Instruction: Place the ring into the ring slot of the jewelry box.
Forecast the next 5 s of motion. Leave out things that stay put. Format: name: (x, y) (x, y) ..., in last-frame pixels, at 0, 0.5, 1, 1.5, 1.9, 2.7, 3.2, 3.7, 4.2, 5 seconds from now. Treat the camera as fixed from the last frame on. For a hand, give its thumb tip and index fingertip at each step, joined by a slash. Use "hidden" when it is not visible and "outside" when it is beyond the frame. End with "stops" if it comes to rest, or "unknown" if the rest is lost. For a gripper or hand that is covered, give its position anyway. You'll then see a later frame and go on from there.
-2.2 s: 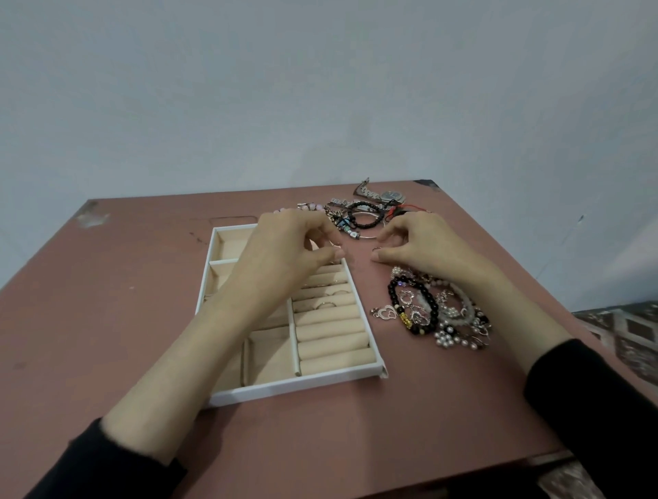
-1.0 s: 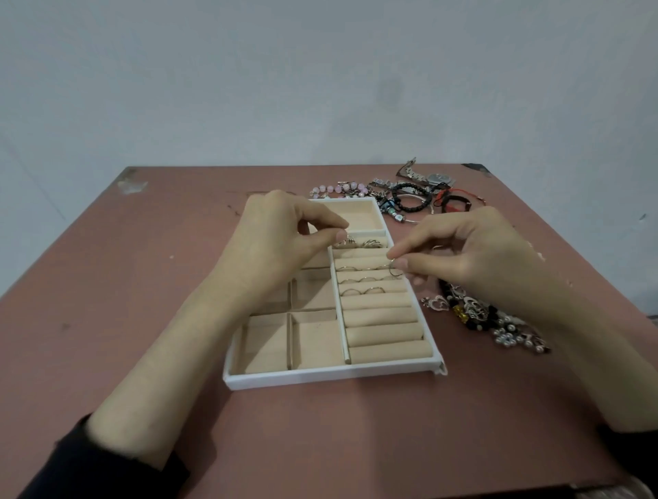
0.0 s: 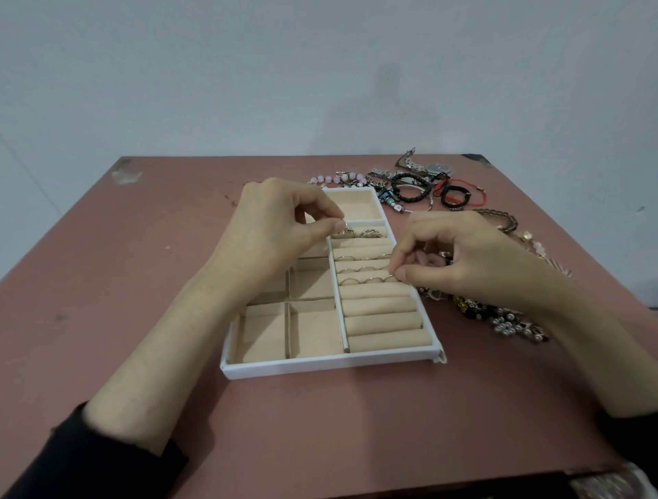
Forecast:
thin metal ring: (342, 223) (347, 229) (360, 285) (357, 288) (354, 291) (356, 294) hidden hidden hidden hidden
thin metal ring: hidden hidden hidden hidden hidden hidden hidden hidden (456, 228) (456, 214)
left hand: (347, 220)/(346, 221) (353, 224)/(352, 221) (368, 286)/(368, 277) (359, 290)/(351, 293) (364, 286)/(370, 275) (358, 287)/(373, 290) (433, 230)/(438, 225) (451, 234)/(460, 230) (450, 238)/(467, 230) (460, 222)/(460, 213)
right hand: (391, 274)/(390, 276) (393, 249)/(385, 251) (396, 235)/(388, 232) (395, 236)/(384, 233) (396, 234)/(383, 224) (409, 218)/(399, 198) (488, 188)/(477, 184) (485, 194)/(468, 194) (485, 191)/(470, 193) (490, 190)/(478, 190)

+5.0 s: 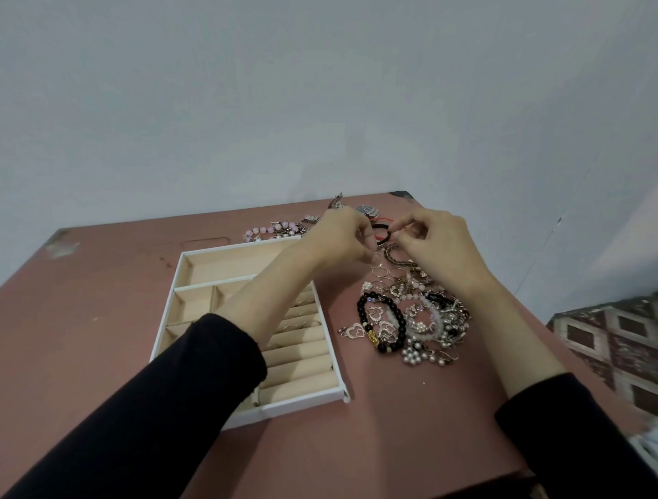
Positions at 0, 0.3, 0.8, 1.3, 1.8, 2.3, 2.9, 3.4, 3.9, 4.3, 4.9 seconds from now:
thin metal ring: (370, 254) (355, 255) (350, 255) (331, 257) (293, 327) (294, 338) stops
thin metal ring: (379, 271) (379, 271) (376, 273) (349, 261) (312, 281) (320, 278) (321, 278) (311, 326) (311, 332) (310, 334) (314, 339)
left hand: (377, 259)/(375, 252) (362, 254)/(357, 248) (356, 254)/(351, 247) (340, 254)/(331, 250) (300, 323)/(291, 322) (294, 332)/(305, 330) (291, 334)/(309, 333) (258, 263)/(271, 259) (260, 265)/(269, 266) stops
right hand: (396, 230)/(386, 230) (371, 269)/(381, 268) (365, 275)/(374, 276) (342, 265)/(357, 260) (305, 292)/(327, 282) (310, 285)/(333, 278) (310, 285)/(334, 279) (301, 340)/(322, 326) (298, 347)/(304, 336) (298, 330)/(303, 335) (302, 343)/(300, 329)

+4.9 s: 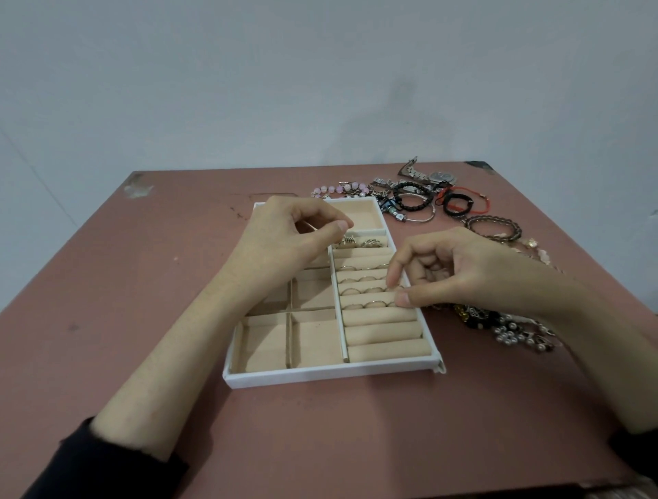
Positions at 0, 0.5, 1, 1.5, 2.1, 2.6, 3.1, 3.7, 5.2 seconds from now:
thin metal ring: hidden hidden hidden (454, 255) (442, 214) (432, 214) (426, 216) (387, 236) (359, 321)
thin metal ring: hidden hidden hidden hidden (475, 233) (451, 241) (448, 245) (427, 233) (395, 259)
left hand: (348, 222)/(356, 226) (408, 225)/(416, 223) (473, 262)/(471, 248) (462, 259)/(467, 256) (445, 211)/(442, 219) (433, 212)/(429, 219) (429, 214)/(425, 220) (385, 237)/(385, 243) (365, 316)/(382, 315)
right hand: (389, 306)/(388, 292) (457, 194)/(459, 193) (479, 189)/(479, 187) (483, 189)/(483, 187) (483, 229)/(477, 239) (461, 238)/(447, 237) (438, 240)/(444, 241) (419, 232)/(418, 223) (391, 252)/(388, 251)

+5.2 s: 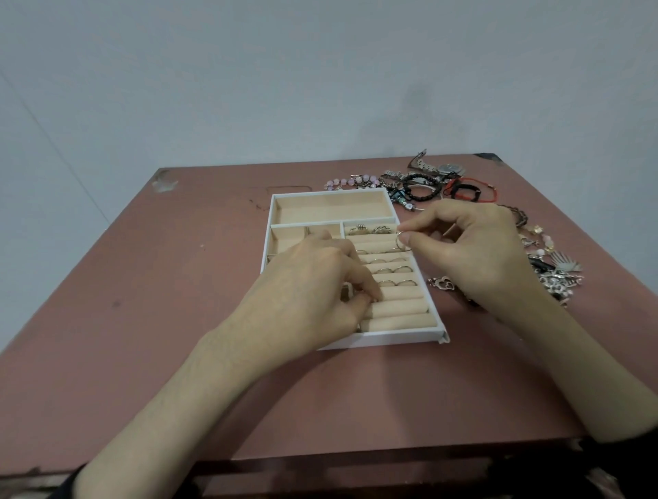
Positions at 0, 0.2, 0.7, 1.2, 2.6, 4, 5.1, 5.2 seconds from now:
thin metal ring: (403, 242) (404, 245) (388, 291) (392, 297) hidden (379, 302) stops
gold chain bracelet: hidden hidden hidden hidden hidden (494, 245) (491, 240) (476, 235)
left hand: (375, 292)/(391, 292) (371, 266)/(381, 263) (329, 222)/(341, 221) (326, 226)/(342, 225) (461, 219)/(494, 221) (451, 238)/(453, 226) stops
right hand: (400, 236)/(397, 234) (398, 241)/(397, 238) (385, 282)/(388, 286) (395, 287)/(384, 292) (521, 199)/(492, 203) (545, 221)/(505, 222) (535, 230)/(487, 241) (532, 231)/(476, 235)

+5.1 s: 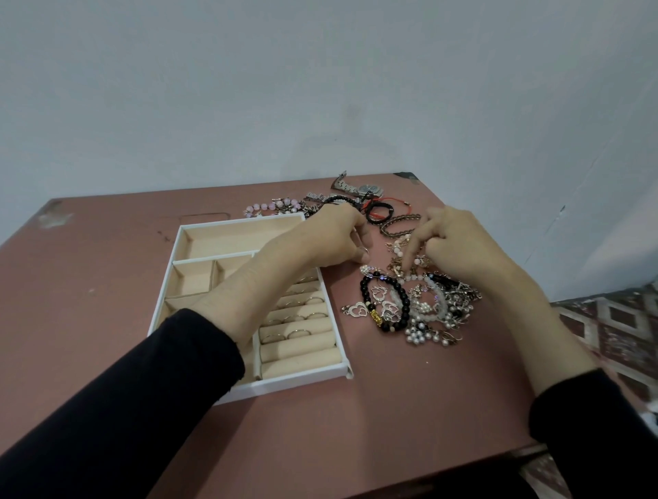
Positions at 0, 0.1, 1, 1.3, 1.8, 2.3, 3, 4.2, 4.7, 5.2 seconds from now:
thin metal ring: (365, 252) (365, 252) (365, 252) (362, 249) (352, 243) (353, 242) (352, 237) (270, 260) stops
thin metal ring: hidden hidden hidden hidden hidden hidden (376, 263) (311, 309) (312, 327) (313, 329)
black bead bracelet with gold charm: (385, 301) (385, 301) (385, 301) (385, 301) (383, 299) (375, 282) (357, 295) stops
heart-shaped earring: (356, 310) (356, 310) (356, 310) (356, 310) (356, 310) (351, 306) (346, 319) stops
white flower ring: (368, 270) (368, 270) (368, 270) (368, 270) (366, 267) (345, 251) stops
gold chain bracelet: (401, 261) (388, 256) (390, 252) (384, 252) stops
left hand: (370, 259)/(370, 248) (370, 259)/(370, 247) (371, 256)/(371, 249) (364, 254)/(366, 246) (352, 246)/(354, 241) (357, 244)/(357, 237) (352, 241)/(354, 238) (269, 261)/(272, 258) stops
right hand: (438, 249)/(397, 262) (436, 250)/(388, 257) (438, 241)/(402, 248) (418, 260)/(379, 275) (416, 259)/(374, 273) (383, 255)/(393, 264) (368, 263)/(374, 256) (299, 319)/(318, 308) (309, 339)/(319, 330) (306, 340)/(319, 330)

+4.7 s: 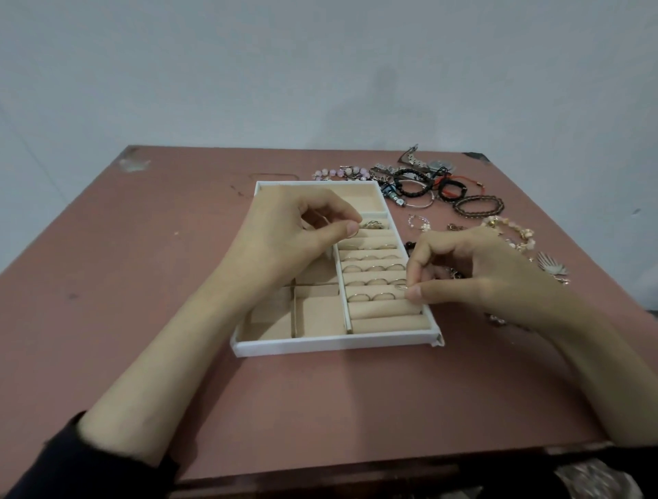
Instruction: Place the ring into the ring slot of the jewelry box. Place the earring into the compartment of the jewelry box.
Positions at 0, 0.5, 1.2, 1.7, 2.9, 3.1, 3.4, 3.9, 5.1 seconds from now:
thin metal ring: (358, 224) (357, 225) (359, 227) (376, 241) (379, 312) (378, 311) (378, 313) (383, 313) hidden
black bead bracelet with gold charm: (433, 269) (433, 269) (433, 269) (433, 269) (433, 269) (433, 269) (433, 269) (433, 269) (452, 229)
left hand: (360, 225)/(363, 221) (359, 224)/(364, 222) (360, 229)/(366, 225) (375, 242)/(382, 236) (394, 309)/(404, 311) (392, 309)/(405, 309) (393, 308)/(403, 307) (412, 252)/(420, 250) (460, 226)/(449, 226)
right hand: (404, 301)/(414, 295) (398, 303)/(412, 295) (400, 284)/(404, 277) (411, 255)/(406, 253) (415, 240)/(407, 237) (414, 241)/(407, 238) (415, 241)/(408, 237) (488, 214)/(481, 210) (466, 259)/(474, 258)

